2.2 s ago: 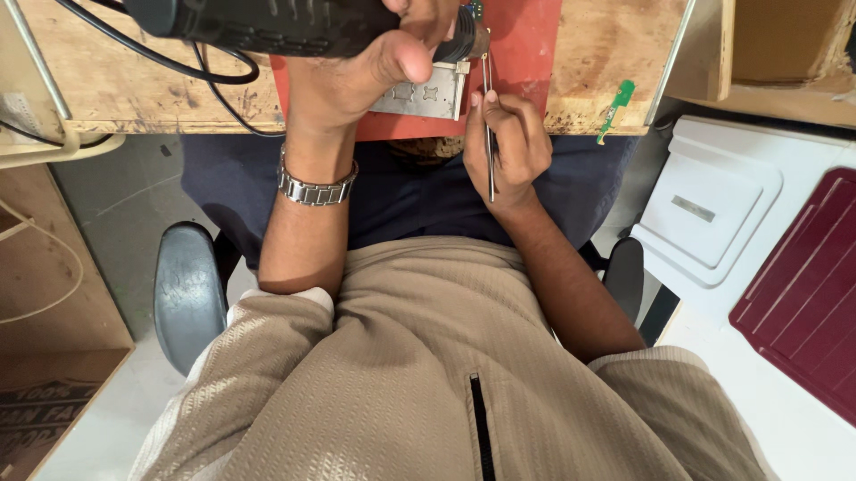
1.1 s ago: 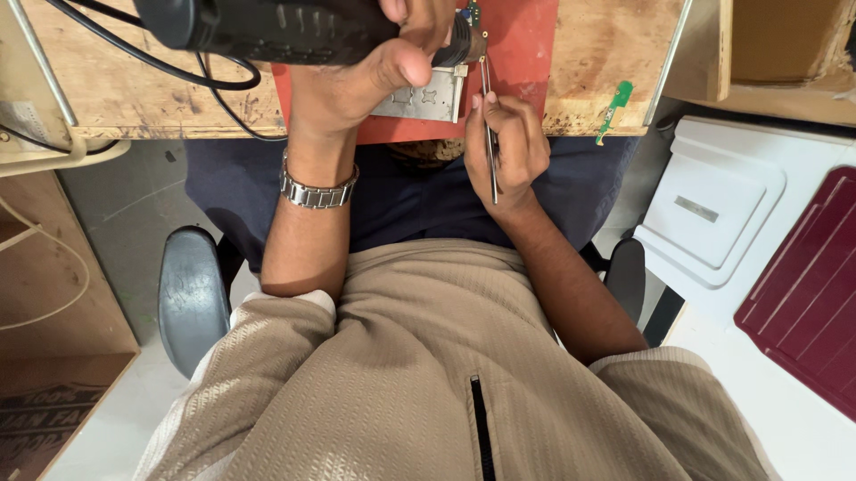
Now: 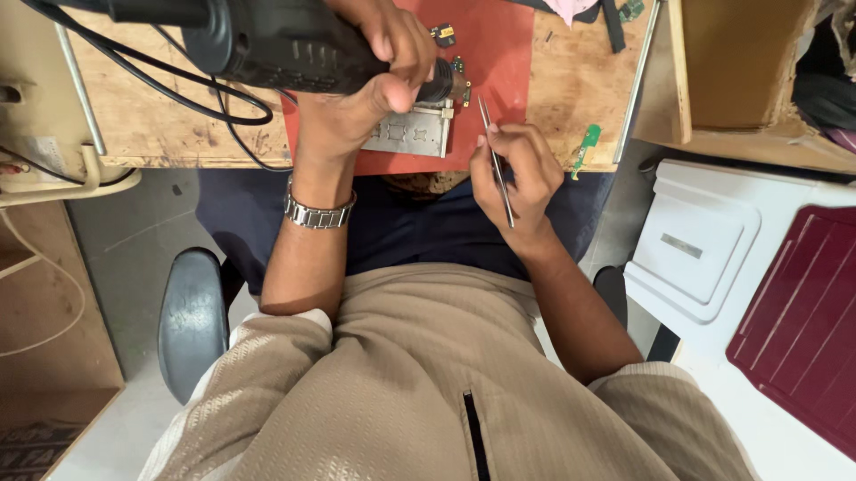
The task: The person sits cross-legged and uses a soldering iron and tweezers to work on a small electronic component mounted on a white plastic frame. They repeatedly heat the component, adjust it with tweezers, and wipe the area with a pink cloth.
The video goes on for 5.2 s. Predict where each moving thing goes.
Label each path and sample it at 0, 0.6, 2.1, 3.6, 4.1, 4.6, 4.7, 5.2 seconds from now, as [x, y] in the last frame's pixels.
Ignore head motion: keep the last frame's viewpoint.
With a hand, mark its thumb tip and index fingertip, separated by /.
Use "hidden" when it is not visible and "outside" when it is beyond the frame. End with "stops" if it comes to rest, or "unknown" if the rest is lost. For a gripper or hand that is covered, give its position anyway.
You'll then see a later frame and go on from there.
black hot air soldering gun: [318, 53] [316, 48] [325, 51] [341, 53] [338, 44] stops
metal tweezers: [496, 160] [551, 130] [528, 131] stops
left hand: [406, 107]/[383, 51] [408, 97]/[382, 45] [415, 97]/[384, 49] [433, 80]/[393, 48] stops
right hand: [486, 138]/[495, 139] [544, 102]/[552, 109] [518, 105]/[529, 113] stops

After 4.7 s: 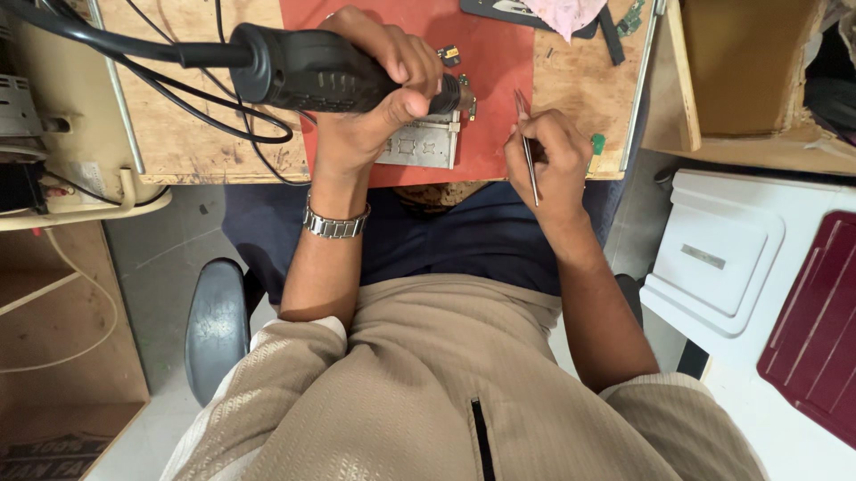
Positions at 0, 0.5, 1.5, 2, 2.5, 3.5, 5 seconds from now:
left hand: [424, 108]/[389, 69] [425, 106]/[395, 74] [419, 106]/[386, 69] [426, 97]/[396, 69] [424, 90]/[392, 69] [430, 97]/[398, 73] [425, 107]/[399, 77]

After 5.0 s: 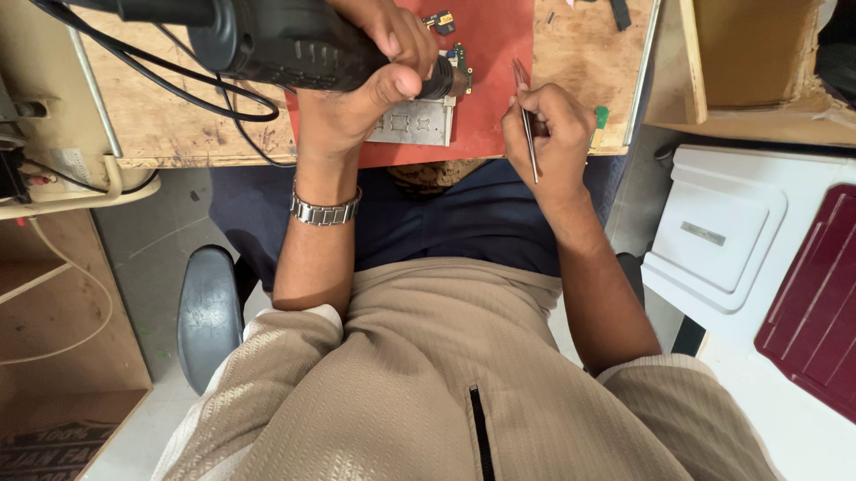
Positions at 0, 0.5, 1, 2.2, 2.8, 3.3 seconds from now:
black hot air soldering gun: [318, 48] [321, 50] [325, 50] [334, 54] stops
left hand: [419, 81]/[389, 48] [421, 84]/[394, 48] [426, 89]/[398, 50] [427, 103]/[403, 51] stops

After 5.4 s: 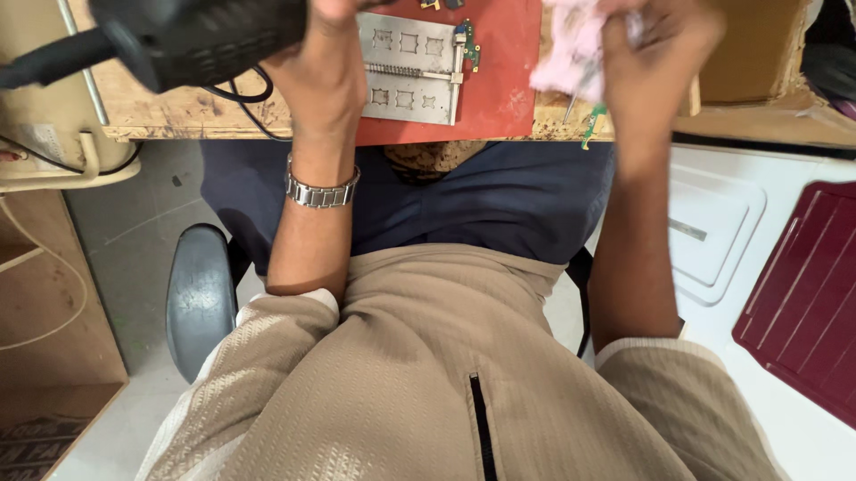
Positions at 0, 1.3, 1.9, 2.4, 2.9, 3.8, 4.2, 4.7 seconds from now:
black hot air soldering gun: [241, 27] hidden [184, 41] hidden hidden [341, 32] [336, 33] [329, 33]
metal tweezers: [571, 104] [571, 104] [571, 104] [571, 104] [571, 104] [565, 69] [561, 60] [542, 69]
pink cloth: [575, 51] [486, 55] [527, 91] [484, 70] [556, 66] hidden hidden hidden
right hand: [608, 19]/[606, 5] [486, 89]/[484, 62] [557, 70]/[554, 53] [488, 109]/[481, 65] [576, 48]/[581, 33] [581, 58]/[589, 38] [585, 47]/[601, 32] [543, 94]/[555, 84]

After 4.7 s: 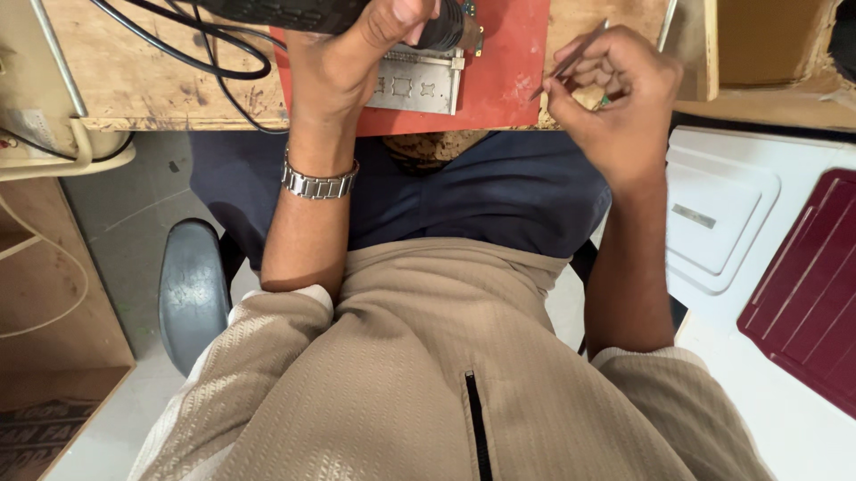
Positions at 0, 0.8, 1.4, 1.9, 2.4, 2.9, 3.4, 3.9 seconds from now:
metal tweezers: [570, 59] [591, 51] [609, 33] [612, 35] [594, 41] [602, 44] [591, 69] [555, 103]
right hand: [556, 80]/[570, 68] [562, 76]/[582, 57] [580, 49]/[609, 20] [577, 56]/[598, 34] [566, 58]/[582, 38] [559, 61]/[576, 37] [557, 74]/[567, 65] [546, 105]/[546, 91]

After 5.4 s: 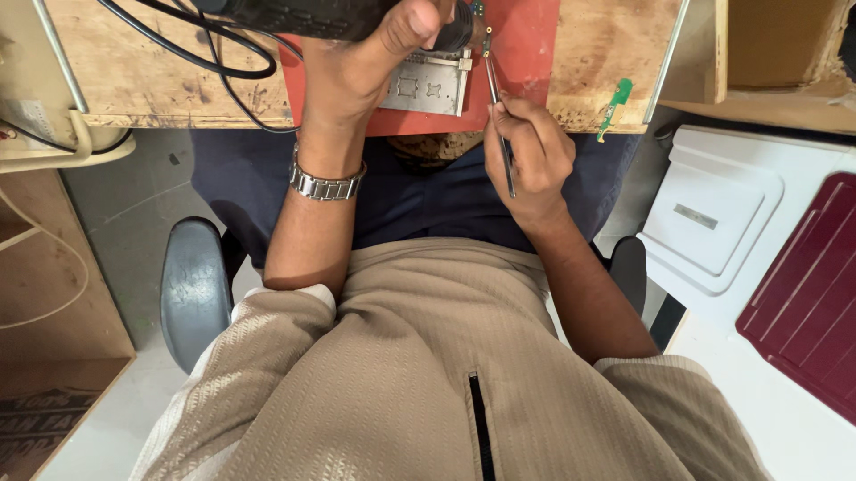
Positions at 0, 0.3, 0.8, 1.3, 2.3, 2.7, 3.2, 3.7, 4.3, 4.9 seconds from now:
metal tweezers: [500, 126] [499, 126] [497, 126] [493, 123] [495, 121] [494, 122] [494, 122] [495, 122] [496, 122] [506, 145]
left hand: [430, 17]/[430, 33] [434, 19]/[426, 41] [427, 24]/[427, 43] [425, 18]/[426, 36] [425, 17]/[431, 11] [425, 18]/[432, 16] [428, 14]/[434, 13] [433, 16]/[438, 21] stops
right hand: [493, 104]/[502, 119] [492, 104]/[500, 118] [490, 102]/[498, 119] [482, 104]/[493, 115] [487, 111]/[495, 106] [489, 110]/[495, 109] [481, 110]/[492, 106] [486, 109]/[499, 112] [490, 110]/[499, 119] [497, 125]/[508, 118]

